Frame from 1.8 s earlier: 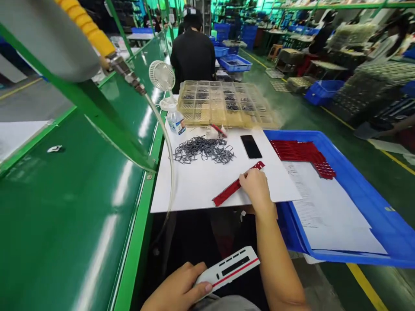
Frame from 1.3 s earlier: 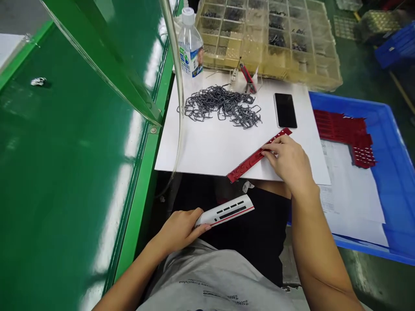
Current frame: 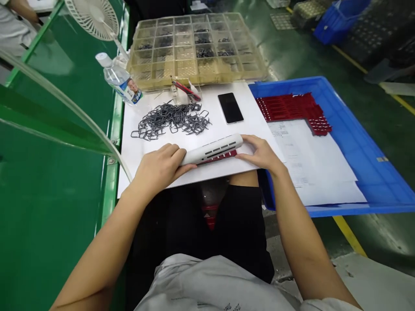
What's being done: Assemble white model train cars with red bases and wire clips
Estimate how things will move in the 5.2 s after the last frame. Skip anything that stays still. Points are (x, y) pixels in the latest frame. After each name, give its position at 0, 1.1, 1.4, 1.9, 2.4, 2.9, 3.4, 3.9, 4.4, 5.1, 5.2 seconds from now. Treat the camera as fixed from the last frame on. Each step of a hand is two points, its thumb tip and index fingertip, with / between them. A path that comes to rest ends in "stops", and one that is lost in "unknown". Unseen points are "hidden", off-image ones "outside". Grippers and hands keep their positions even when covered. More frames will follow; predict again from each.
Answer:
white model train car body: (195, 156) (196, 154) (197, 154) (198, 154) (193, 155) (194, 156) (195, 155) (194, 156) (202, 149) (196, 155) (195, 155)
red plastic train base: (209, 159) hidden hidden hidden hidden hidden hidden hidden (219, 157) hidden hidden
left hand: (195, 165)/(180, 160) (199, 160)/(190, 155) (201, 160)/(190, 155) (202, 160)/(189, 156) (226, 156)/(220, 151) (227, 157)/(221, 150) (227, 157)/(223, 151) (227, 158)/(219, 153) (227, 152)/(221, 143) (229, 159)/(226, 150) (229, 158)/(226, 151)
right hand: (235, 156)/(235, 137) (235, 155)/(235, 146) (236, 156)/(236, 147) (237, 155)/(235, 141) (236, 156)/(235, 143) (235, 157)/(238, 149) (237, 158)/(238, 149) (237, 158)/(234, 147) (237, 157)/(235, 149) (236, 162)/(233, 142) (230, 163)/(227, 145)

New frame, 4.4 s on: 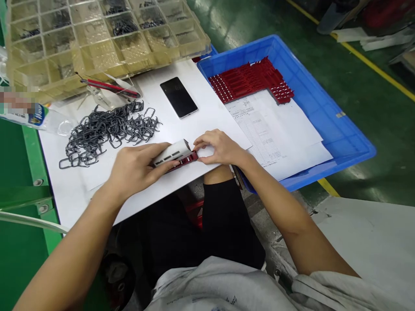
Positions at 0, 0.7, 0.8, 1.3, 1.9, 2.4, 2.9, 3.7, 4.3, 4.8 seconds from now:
white model train car body: (144, 167) (143, 173) (143, 173) (168, 175) (173, 210) (170, 246) (170, 252) (84, 275) (125, 288) (143, 272)
left hand: (177, 160)/(172, 148) (186, 165)/(183, 153) (187, 163)/(184, 154) (130, 209)/(126, 187) (124, 266)/(103, 244) (131, 307)/(123, 261) outside/(114, 277) (122, 280)/(120, 275) (131, 296)/(161, 271) (155, 281)/(164, 266)
right hand: (198, 158)/(193, 149) (197, 165)/(186, 143) (190, 168)/(181, 148) (199, 153)/(198, 146) (213, 171)/(214, 167) (159, 275)/(159, 231) (163, 283)/(162, 228) (148, 300)/(152, 273) (137, 243)/(143, 219) (144, 236)/(167, 240)

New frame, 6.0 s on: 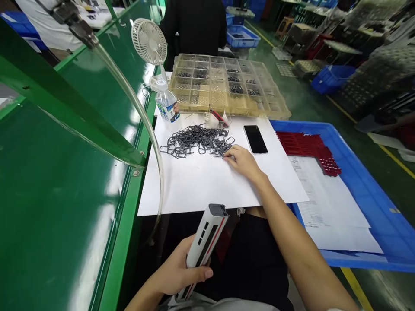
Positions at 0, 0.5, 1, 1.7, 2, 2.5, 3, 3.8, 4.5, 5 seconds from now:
white model train car body: (202, 250) (195, 243) (202, 245) (209, 247) (210, 256) (222, 261) (230, 270) (230, 274) (229, 268) (234, 271)
dark gray U-shaped clip: hidden (234, 143) (233, 172) hidden hidden hidden hidden hidden hidden hidden
left hand: (213, 273)/(207, 255) (205, 256)/(202, 250) (205, 259)/(204, 240) (212, 268)/(212, 251) (214, 277)/(215, 258) (225, 284)/(224, 274) (232, 300)/(225, 294) (232, 304)/(226, 296) (225, 282)/(220, 284) (233, 294)/(228, 284)
right hand: (226, 157)/(224, 158) (233, 143)/(235, 148) (228, 176)/(230, 166) (228, 228)/(217, 217) (231, 245)/(219, 225) (252, 248)/(241, 228) (264, 265)/(254, 244) (264, 268)/(256, 247) (251, 264)/(252, 234) (257, 268)/(254, 238)

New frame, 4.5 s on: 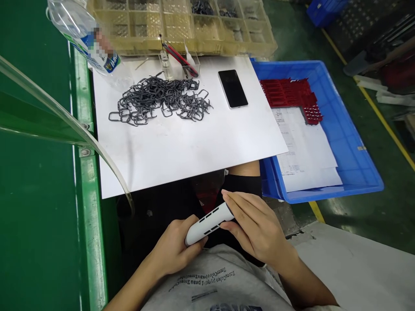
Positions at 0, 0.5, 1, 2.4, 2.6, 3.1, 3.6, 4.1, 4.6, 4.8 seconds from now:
white model train car body: (204, 228) (208, 230) (179, 247) (161, 262) (162, 263) (69, 267) (145, 216) (158, 215) (169, 210) (172, 204)
left hand: (205, 238)/(200, 240) (211, 245)/(207, 238) (180, 290)/(171, 256) (142, 292)/(165, 296) (147, 284)/(171, 291) (98, 295)/(131, 227) (154, 238)/(158, 214) (170, 230)/(164, 221) (179, 223)/(175, 205) (181, 216)/(177, 208)
right hand: (223, 222)/(223, 195) (226, 226)/(224, 198) (242, 183)/(231, 171) (190, 207)/(182, 213) (188, 208)/(180, 215) (201, 145)/(199, 147) (197, 84)/(195, 86) (201, 79)/(195, 90) (196, 132)/(192, 129) (194, 137)/(192, 135)

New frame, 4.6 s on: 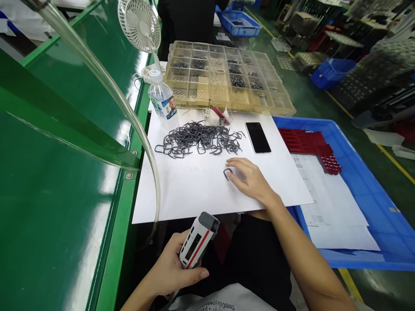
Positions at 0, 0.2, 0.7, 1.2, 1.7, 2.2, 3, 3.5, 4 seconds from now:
white model train car body: (194, 251) (200, 245) (204, 255) (212, 266) (224, 278) (231, 271) (250, 291) (268, 282) outside
left hand: (205, 270)/(199, 245) (210, 262)/(203, 250) (213, 270)/(205, 261) (218, 281)/(207, 277) (225, 296)/(216, 288) (223, 275)/(217, 276) outside/(233, 271) outside/(190, 258) outside/(162, 302)
right hand: (228, 173)/(224, 170) (226, 177)/(223, 174) (223, 248)/(209, 233) (233, 265)/(219, 245) (249, 283)/(241, 267) (248, 270)/(262, 239) (289, 279)/(275, 252) (328, 264)/(299, 242) (333, 302)/(293, 244)

